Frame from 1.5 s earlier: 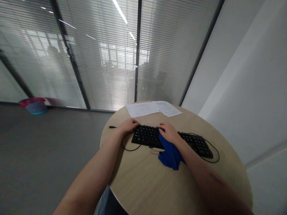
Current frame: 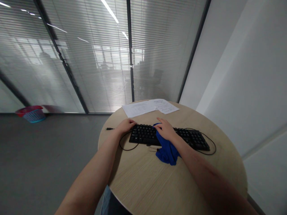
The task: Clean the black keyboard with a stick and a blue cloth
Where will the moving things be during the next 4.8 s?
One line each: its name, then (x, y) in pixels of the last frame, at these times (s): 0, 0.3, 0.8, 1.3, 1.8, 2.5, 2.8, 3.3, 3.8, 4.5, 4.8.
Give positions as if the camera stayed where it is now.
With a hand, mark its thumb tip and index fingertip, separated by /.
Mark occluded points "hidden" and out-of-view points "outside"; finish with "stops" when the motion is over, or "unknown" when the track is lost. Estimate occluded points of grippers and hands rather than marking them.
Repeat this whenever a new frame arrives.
right hand: (156, 126)/(154, 127) (157, 127)/(156, 127) (161, 128)/(159, 127) (160, 127)/(160, 128) (158, 128)/(156, 127) (158, 126)/(157, 128) (158, 127)/(157, 128) (161, 127)/(160, 129) stops

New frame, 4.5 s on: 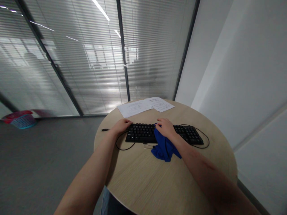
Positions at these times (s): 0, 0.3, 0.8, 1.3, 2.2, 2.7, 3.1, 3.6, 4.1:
blue cloth: (164, 147) (166, 146) (169, 146) (169, 146) (201, 132) (194, 142) stops
right hand: (157, 125)/(156, 127) (156, 127)/(157, 127) (167, 124)/(167, 123) (169, 125)/(169, 127) (202, 90)/(205, 92) (161, 124)/(160, 121) (166, 119)/(166, 119) (160, 126)/(158, 125) (160, 126)/(159, 125)

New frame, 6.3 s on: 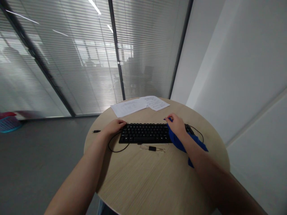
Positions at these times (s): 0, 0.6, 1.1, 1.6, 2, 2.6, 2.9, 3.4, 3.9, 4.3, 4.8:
right hand: (166, 118)/(168, 119) (165, 123)/(163, 122) (163, 121)/(164, 123) (163, 121)/(163, 121) (160, 125)/(156, 120) (161, 126)/(157, 125) (160, 125)/(156, 125) (160, 125)/(157, 125) (161, 126)/(157, 125) (163, 125)/(160, 125) (163, 125)/(159, 125)

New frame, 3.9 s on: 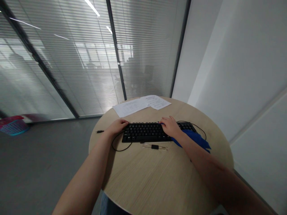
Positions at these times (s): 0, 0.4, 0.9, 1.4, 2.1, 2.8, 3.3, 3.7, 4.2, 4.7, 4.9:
blue cloth: (192, 137) (192, 138) (193, 138) (193, 138) (193, 137) (193, 137) (193, 138) (194, 138) (184, 137) (185, 142) (185, 142)
right hand: (163, 124)/(159, 124) (165, 123)/(162, 123) (165, 124)/(161, 124) (165, 124)/(161, 124) (170, 122)/(167, 120) (169, 124)/(165, 123) (169, 124)/(165, 123) (169, 124)/(164, 122) (182, 117)/(178, 115) (172, 123)/(172, 117) (171, 125)/(171, 121)

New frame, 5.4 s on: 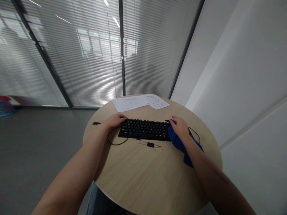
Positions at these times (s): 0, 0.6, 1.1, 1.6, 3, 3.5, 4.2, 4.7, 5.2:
blue cloth: (179, 143) (179, 144) (179, 144) (179, 144) (179, 145) (185, 138) (187, 147) stops
right hand: (170, 121)/(169, 121) (167, 126)/(165, 124) (167, 125)/(165, 124) (167, 125)/(165, 123) (168, 124)/(166, 125) (189, 115)/(185, 114) (178, 120)/(176, 115) (172, 126)/(168, 123) (171, 124)/(169, 125)

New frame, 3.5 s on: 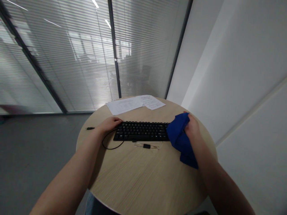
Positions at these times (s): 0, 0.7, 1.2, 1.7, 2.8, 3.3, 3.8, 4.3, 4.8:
blue cloth: (181, 137) (183, 146) stops
right hand: (184, 114)/(180, 113) (173, 120)/(172, 115) (167, 126)/(164, 123) (166, 124)/(165, 125) (167, 123)/(165, 124) (169, 123)/(168, 126) (169, 124)/(169, 126) (168, 123)/(168, 125) (171, 124)/(171, 126)

